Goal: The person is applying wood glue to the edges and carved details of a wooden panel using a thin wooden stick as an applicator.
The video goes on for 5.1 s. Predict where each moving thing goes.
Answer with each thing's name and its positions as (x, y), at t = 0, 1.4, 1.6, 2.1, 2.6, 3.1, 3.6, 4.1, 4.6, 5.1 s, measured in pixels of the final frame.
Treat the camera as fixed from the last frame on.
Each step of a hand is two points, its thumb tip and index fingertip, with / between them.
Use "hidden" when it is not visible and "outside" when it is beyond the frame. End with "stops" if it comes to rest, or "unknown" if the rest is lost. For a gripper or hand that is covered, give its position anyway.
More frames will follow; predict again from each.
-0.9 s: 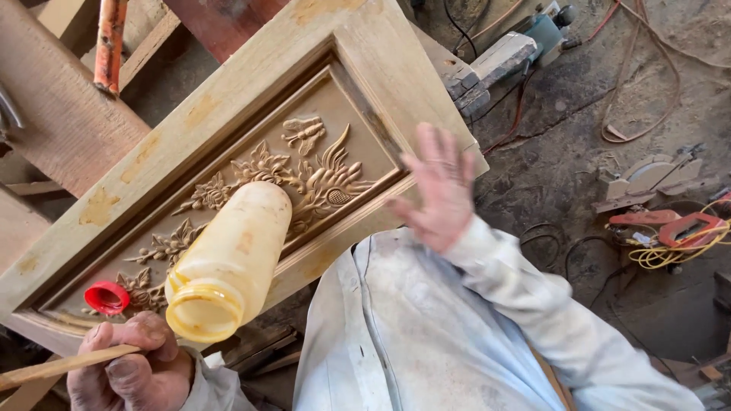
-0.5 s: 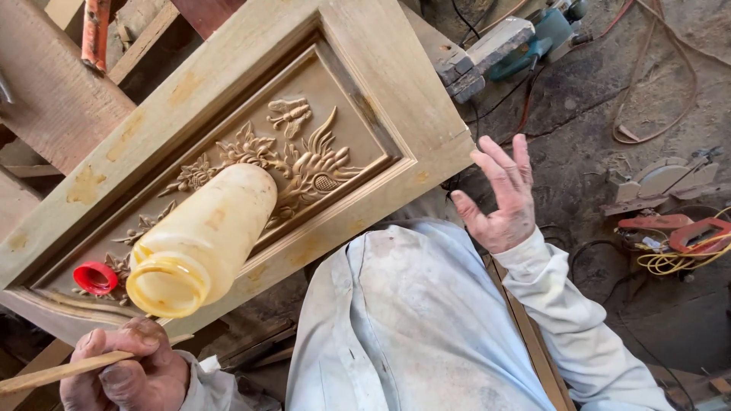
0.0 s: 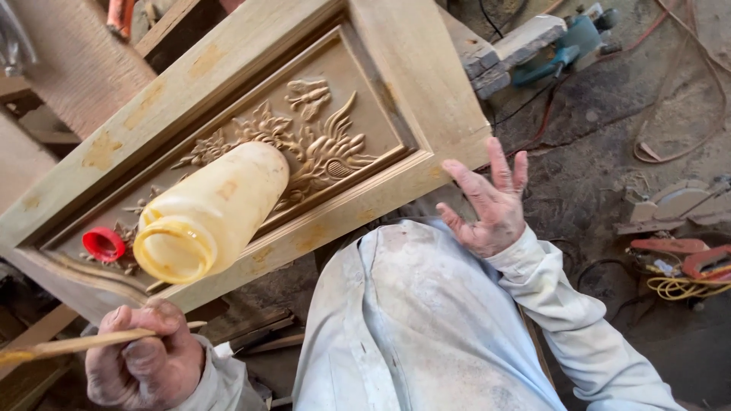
yellowish plastic glue bottle: (212, 212) (212, 212) (212, 212) (207, 284) (242, 303) (376, 326) (503, 230) (478, 306) (402, 333) (422, 379)
red bottle cap: (104, 243) (104, 243) (104, 243) (104, 243) (104, 243) (104, 243) (104, 243) (104, 243) (134, 262) outside
thin wooden applicator stick: (91, 341) (158, 341) (152, 345) outside outside (163, 387) (269, 311) (432, 260) (436, 299) (495, 370)
left hand: (136, 325)/(129, 330) (153, 364)/(140, 345) (147, 365)/(131, 350) outside outside (189, 385)/(198, 370) (277, 317)/(284, 299) (223, 207)/(228, 181) (159, 263)/(129, 238) outside
right hand: (440, 204)/(451, 164) (317, 237)/(335, 190) (280, 229)/(301, 174) (224, 269)/(202, 256) (253, 307)/(263, 271) (347, 320)/(393, 308) (467, 255)/(501, 225) (460, 331)/(456, 244) (389, 350)/(403, 291) (395, 365)/(453, 353)

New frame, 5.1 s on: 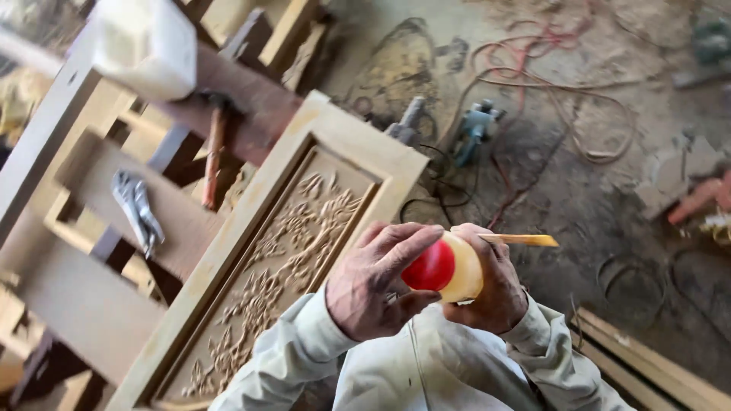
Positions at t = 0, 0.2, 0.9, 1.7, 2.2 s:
yellowish plastic glue bottle: (455, 268) (478, 266) (506, 219) (662, 81) outside
red bottle cap: (427, 265) (479, 257) (494, 196) (693, 24) outside
thin wooden applicator stick: (500, 239) (517, 243) (542, 212) (695, 76) outside
left hand: (441, 294)/(437, 233) (477, 287)/(480, 228) (489, 225)/(492, 193) (663, 59)/(675, 37) outside
right hand: (448, 301)/(459, 236) (470, 299)/(495, 235) (502, 253)/(517, 194) (649, 122)/(668, 64) outside

